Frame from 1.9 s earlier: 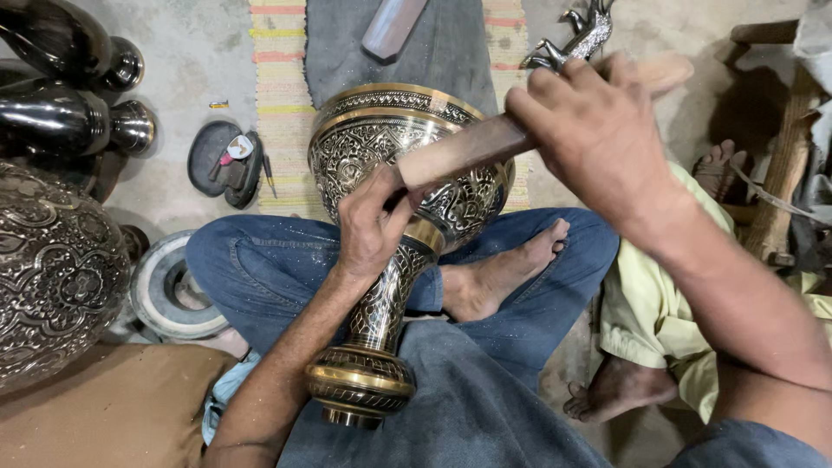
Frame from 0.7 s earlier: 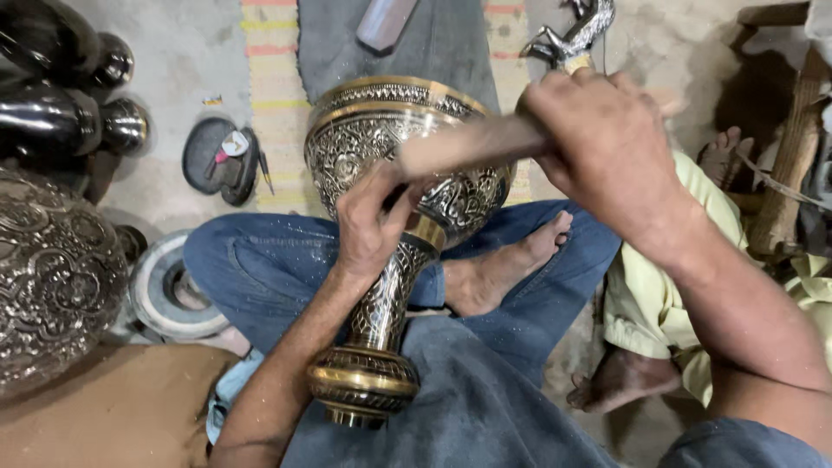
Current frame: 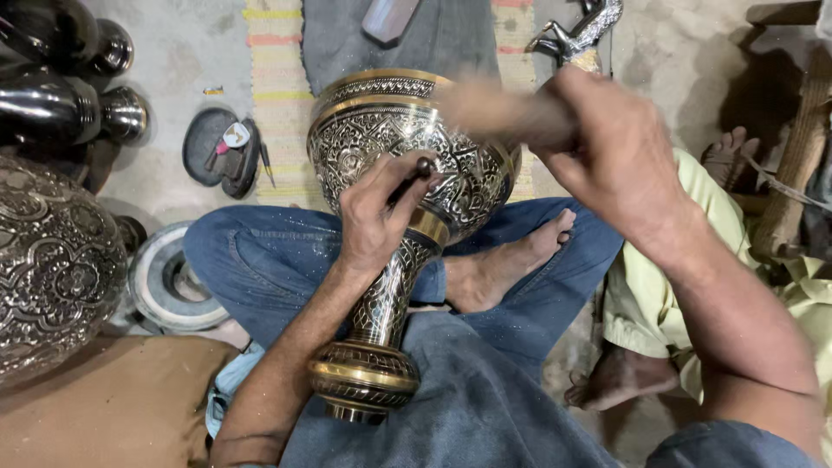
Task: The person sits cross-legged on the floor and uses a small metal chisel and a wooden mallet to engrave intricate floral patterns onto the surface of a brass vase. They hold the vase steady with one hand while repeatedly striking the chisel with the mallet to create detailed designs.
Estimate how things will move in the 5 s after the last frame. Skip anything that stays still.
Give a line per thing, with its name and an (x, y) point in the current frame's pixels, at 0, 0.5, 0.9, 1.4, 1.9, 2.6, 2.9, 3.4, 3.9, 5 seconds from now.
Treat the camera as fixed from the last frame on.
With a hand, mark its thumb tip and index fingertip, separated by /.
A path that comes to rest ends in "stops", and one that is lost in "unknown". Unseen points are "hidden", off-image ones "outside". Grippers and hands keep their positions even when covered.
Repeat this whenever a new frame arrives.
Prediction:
wooden mallet stick: (536, 120) (531, 108) (536, 134) (540, 112) (543, 150) (538, 151) (524, 135) (530, 127) (532, 113) (541, 110)
small metal chisel: (413, 175) (417, 169) (417, 175) (416, 173) (409, 187) (403, 189) (411, 174) (385, 190) (379, 205) (371, 205)
left hand: (421, 181)/(422, 160) (418, 180)/(419, 157) (423, 183)/(422, 160) (420, 183)/(424, 160) (421, 182)/(418, 163) (417, 179)/(420, 160) (420, 178)/(420, 151) (395, 181)/(398, 166) (405, 189)/(397, 177) (396, 186)/(387, 185)
right hand: (542, 140)/(556, 99) (540, 151)/(549, 90) (540, 145)/(552, 105) (542, 152)/(564, 115) (557, 153)/(555, 129) (549, 162)/(549, 134) (536, 170)/(548, 129) (538, 134)/(515, 99) (533, 115)/(503, 97) (518, 113)/(501, 92)

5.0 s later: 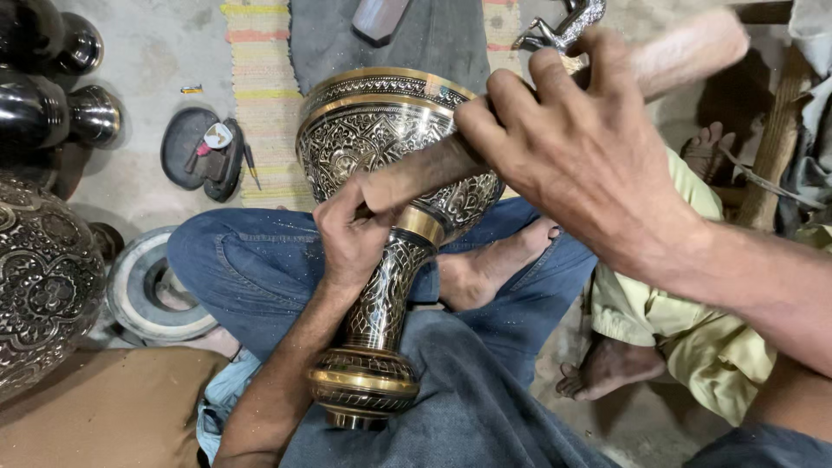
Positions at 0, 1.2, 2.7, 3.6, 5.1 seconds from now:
wooden mallet stick: (539, 120) (500, 132) (512, 106) (529, 120) (514, 189)
small metal chisel: (364, 211) (378, 194) (355, 242) (369, 263) (429, 153)
left hand: (389, 192)/(380, 191) (406, 191)/(396, 179) (381, 231)/(374, 208) (395, 260)/(387, 239) (419, 175)/(452, 157)
right hand: (516, 122)/(499, 102) (512, 142)/(515, 106) (483, 134)/(509, 121) (499, 125)/(507, 112) (528, 191)/(540, 180)

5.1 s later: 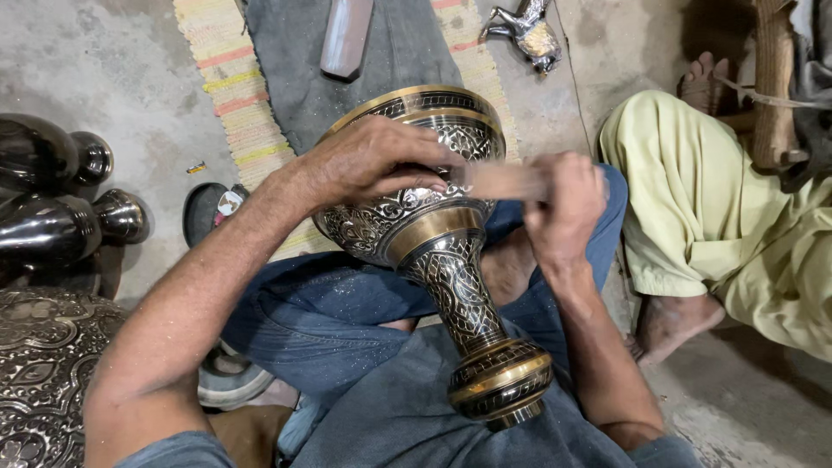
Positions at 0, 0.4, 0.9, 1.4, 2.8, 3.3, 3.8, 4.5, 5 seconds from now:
engraved brass vase: (429, 218) (428, 220) (431, 222) (431, 220) (428, 221) (431, 222) (423, 233) stops
wooden mallet stick: (523, 182) (542, 178) (518, 177) (536, 164) (530, 159) (521, 166) (514, 168) (488, 169) (495, 185)
small metal chisel: (442, 170) (434, 167) (437, 167) (435, 159) (429, 150) (432, 157) (419, 157) (393, 190) (392, 192)
left hand: (438, 192)/(463, 169) (437, 192)/(462, 167) (438, 192)/(454, 162) (441, 183)/(461, 155) (442, 180)/(455, 145) (443, 182)/(459, 148) (434, 183)/(443, 149) (395, 215)/(404, 182) (400, 211)/(412, 185)
right hand: (535, 180)/(544, 167) (537, 195)/(544, 170) (541, 191)/(547, 170) (538, 179)/(558, 162) (538, 187)/(552, 165) (539, 177)/(554, 158) (530, 197)/(543, 173) (520, 202)/(508, 158) (512, 189)/(516, 172)

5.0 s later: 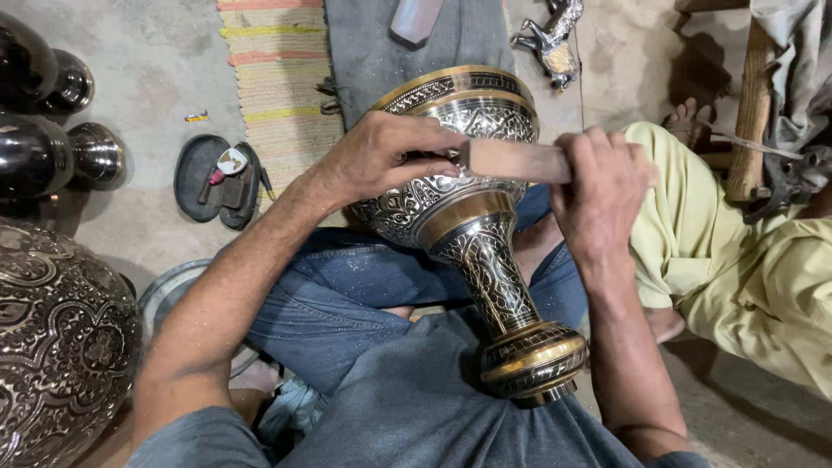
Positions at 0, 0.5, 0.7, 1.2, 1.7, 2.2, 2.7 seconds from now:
wooden mallet stick: (543, 162) (552, 158) (548, 159) (549, 160) (540, 154) (562, 145) (543, 153)

